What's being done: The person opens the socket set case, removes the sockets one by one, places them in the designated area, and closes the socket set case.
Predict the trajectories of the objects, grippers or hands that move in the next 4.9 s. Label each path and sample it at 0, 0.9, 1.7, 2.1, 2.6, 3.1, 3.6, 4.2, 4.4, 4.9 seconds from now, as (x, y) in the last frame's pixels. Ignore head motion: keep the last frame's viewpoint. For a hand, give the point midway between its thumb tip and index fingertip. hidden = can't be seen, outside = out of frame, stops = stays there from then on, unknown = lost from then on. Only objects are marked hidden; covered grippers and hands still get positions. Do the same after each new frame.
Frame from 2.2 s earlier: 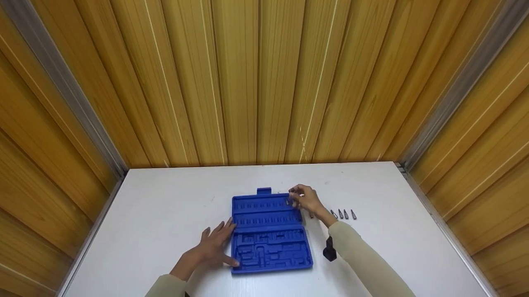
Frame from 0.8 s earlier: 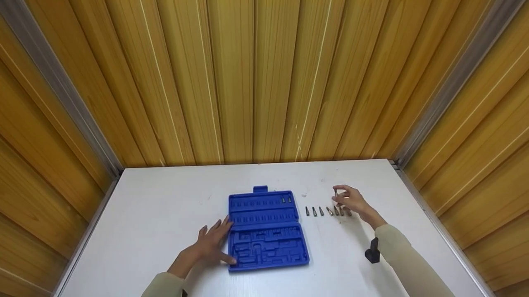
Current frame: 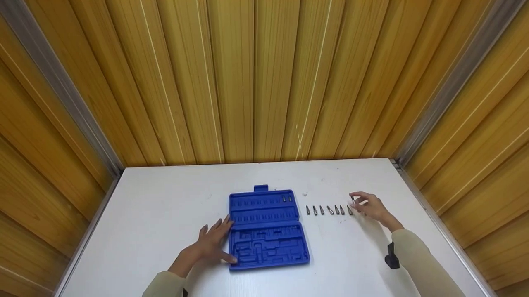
small metal bit socket: (353, 199) (355, 209) hidden hidden (356, 211) stops
right hand: (355, 203) (359, 212) (335, 206) (314, 207) (292, 202) (289, 200) (289, 200) (287, 203) (286, 203) (288, 196)

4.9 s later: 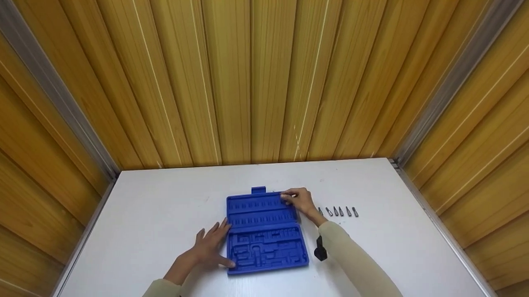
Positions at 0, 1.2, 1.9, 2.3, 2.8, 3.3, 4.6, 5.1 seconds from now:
small metal bit socket: (283, 196) (312, 193) (342, 197) (353, 200) (359, 207) (362, 210) hidden (359, 213)
right hand: (287, 198) (313, 197) (343, 201) (355, 204) (363, 211) (364, 214) (331, 210) (306, 207)

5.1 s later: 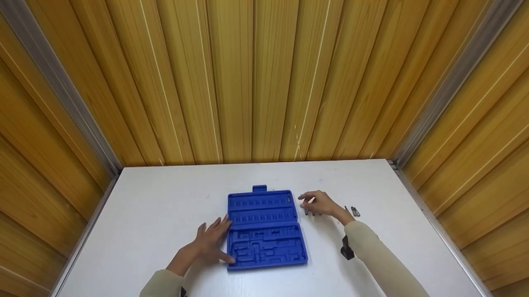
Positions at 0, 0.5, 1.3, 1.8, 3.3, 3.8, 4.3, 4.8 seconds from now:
small metal bit socket: (288, 199) (290, 197) (289, 195) (290, 194) (324, 193) (345, 190) (367, 194) (366, 209)
right hand: (305, 205) (293, 202) (292, 200) (292, 200) (327, 192) (348, 190) (370, 196) (371, 212)

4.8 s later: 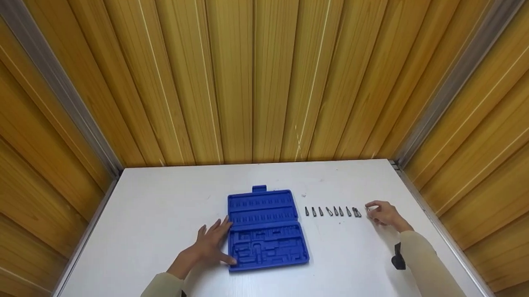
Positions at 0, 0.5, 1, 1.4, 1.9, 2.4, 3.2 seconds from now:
left hand: (236, 245) (237, 244) (238, 244) (238, 243) (231, 216) (235, 215) (230, 206)
right hand: (373, 213) (371, 214) (374, 214) (352, 206) (312, 203) (295, 204) (291, 197)

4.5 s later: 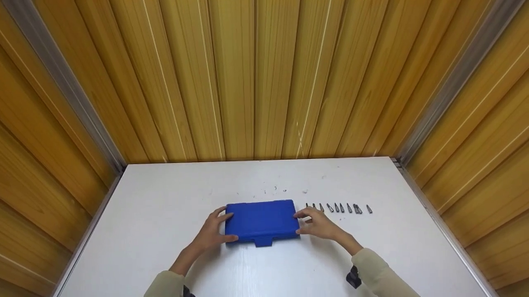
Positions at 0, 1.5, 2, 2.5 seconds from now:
right hand: (300, 226) (267, 218) stops

